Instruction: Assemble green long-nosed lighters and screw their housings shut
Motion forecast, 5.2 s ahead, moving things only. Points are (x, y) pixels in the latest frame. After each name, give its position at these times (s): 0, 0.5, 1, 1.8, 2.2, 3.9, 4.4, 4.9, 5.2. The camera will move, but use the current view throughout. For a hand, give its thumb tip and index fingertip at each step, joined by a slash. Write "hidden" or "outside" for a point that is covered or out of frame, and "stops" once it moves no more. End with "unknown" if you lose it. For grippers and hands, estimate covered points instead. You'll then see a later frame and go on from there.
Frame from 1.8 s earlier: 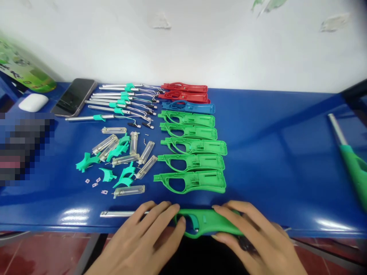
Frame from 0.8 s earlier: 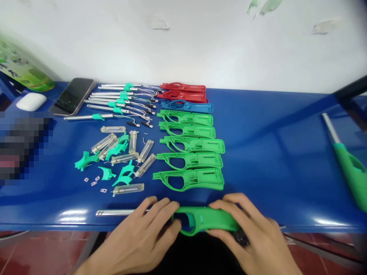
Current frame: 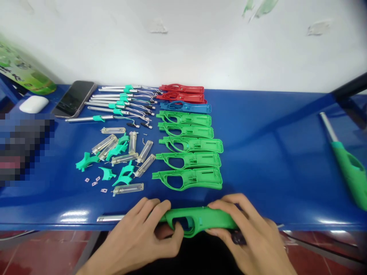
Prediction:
green lighter housing cover: (204, 218) (267, 208) (259, 181) stops
teal plastic trigger: (188, 222) (188, 217) (188, 217) (104, 189) (103, 185) stops
clear plastic gas tank: hidden (217, 210) (217, 210) (211, 209) (213, 207) hidden hidden (154, 202) (152, 197)
metal nozzle tube with teal collar and wires: (119, 218) (116, 219) (118, 220) (134, 217) stops
left hand: (163, 215)/(176, 219) (161, 215)/(173, 202) (158, 213)/(179, 208) (83, 201)/(94, 195) (82, 202)/(93, 181) unknown
right hand: (213, 224)/(212, 208) (267, 216)/(268, 200) (259, 208)/(257, 190) (230, 218)/(216, 207) (225, 214)/(217, 204) unknown

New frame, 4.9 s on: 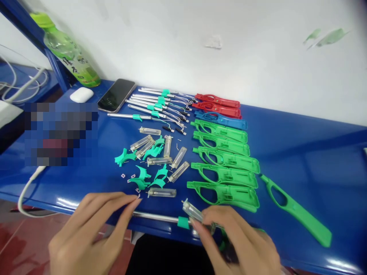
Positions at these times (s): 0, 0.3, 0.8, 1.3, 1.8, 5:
green lighter housing half: (221, 233) (221, 233) (221, 233) (221, 233) (230, 235) hidden
clear plastic gas tank: (194, 211) (188, 204) (190, 196) stops
metal nozzle tube with teal collar and wires: (171, 219) (171, 219) (178, 220) (179, 222) (181, 221) (132, 120)
left hand: (132, 202)/(138, 201) (126, 199)/(137, 189) (159, 215)/(179, 210) (185, 233)/(201, 222) (168, 229)/(199, 222) (144, 126)/(142, 117)
right hand: (202, 219)/(204, 227) (194, 208)/(197, 212) (237, 224)/(232, 209) (263, 220)/(251, 205) (260, 250)/(248, 225) unknown

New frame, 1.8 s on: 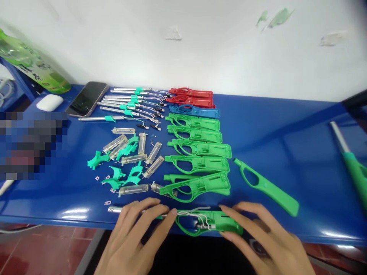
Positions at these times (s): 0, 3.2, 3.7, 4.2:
green lighter housing half: (212, 222) hidden hidden (224, 216)
metal nozzle tube with teal collar and wires: (156, 215) (103, 123) (104, 115) (104, 115)
left hand: (142, 225)/(174, 213) (117, 128)/(114, 118) (135, 175)/(154, 167) (177, 192)/(192, 185)

